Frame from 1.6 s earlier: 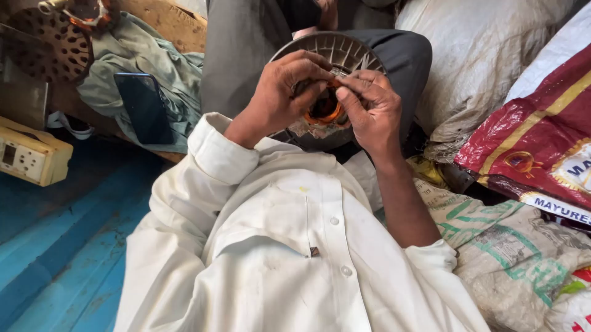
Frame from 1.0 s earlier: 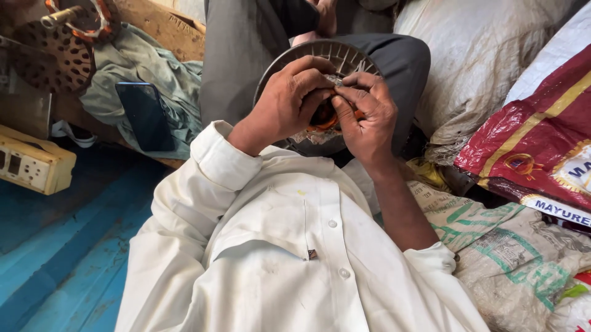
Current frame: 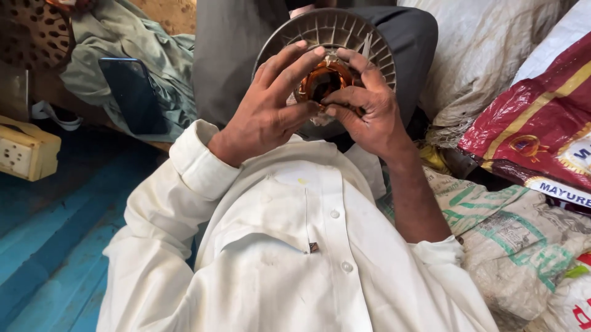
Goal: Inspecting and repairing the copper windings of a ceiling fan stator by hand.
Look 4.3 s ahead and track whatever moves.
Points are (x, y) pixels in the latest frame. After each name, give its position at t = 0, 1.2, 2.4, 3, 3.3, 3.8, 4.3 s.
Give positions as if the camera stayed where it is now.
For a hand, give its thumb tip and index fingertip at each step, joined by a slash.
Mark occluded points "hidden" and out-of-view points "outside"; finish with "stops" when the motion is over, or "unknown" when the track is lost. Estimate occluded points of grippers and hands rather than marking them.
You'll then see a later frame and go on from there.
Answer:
left hand: (315, 118)/(318, 107) (292, 109)/(307, 98) (329, 86)/(333, 75) (323, 78)/(326, 61) (296, 64)/(303, 48) (312, 84)/(313, 66) (312, 91)/(303, 74)
right hand: (323, 114)/(326, 101) (305, 118)/(317, 96) (340, 84)/(343, 73) (345, 90)/(348, 73) (351, 86)/(348, 71) (346, 90)/(347, 76) (346, 88)/(348, 75)

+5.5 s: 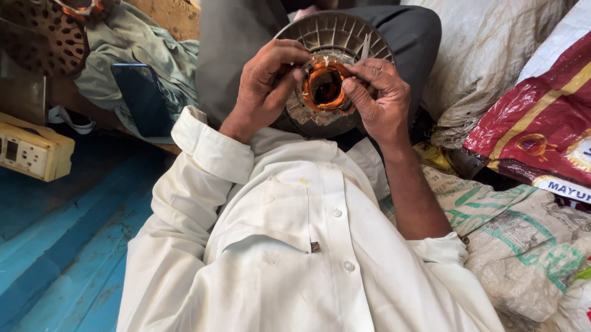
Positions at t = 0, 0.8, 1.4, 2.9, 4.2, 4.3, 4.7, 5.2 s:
left hand: (302, 70)/(305, 61) (312, 83)/(311, 69) (314, 83)/(310, 72) (326, 76)/(329, 58) stops

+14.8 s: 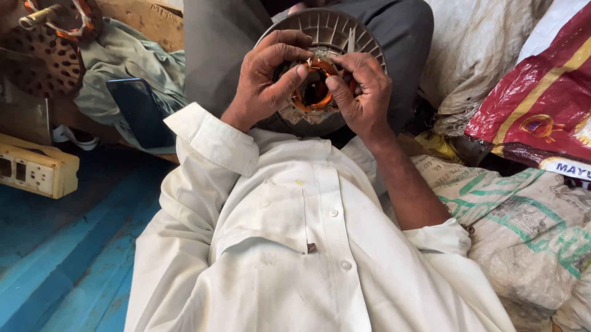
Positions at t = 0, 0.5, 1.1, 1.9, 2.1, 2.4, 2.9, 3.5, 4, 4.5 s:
left hand: (306, 70)/(308, 59) (304, 69)/(307, 58) (308, 72)/(307, 58) (306, 76)/(309, 63) (308, 76)/(311, 63) (309, 76)/(312, 63) (324, 75)/(325, 66) (322, 74)/(329, 61) (325, 78)/(330, 64) (319, 73)/(327, 59)
right hand: (328, 80)/(333, 61) (328, 81)/(331, 60) (330, 78)/(335, 57) (329, 84)/(331, 70) (331, 80)/(333, 67) (330, 80)/(332, 69) (329, 77)/(333, 70) (333, 80)/(337, 69) (334, 80)/(338, 71) (333, 84)/(342, 70)

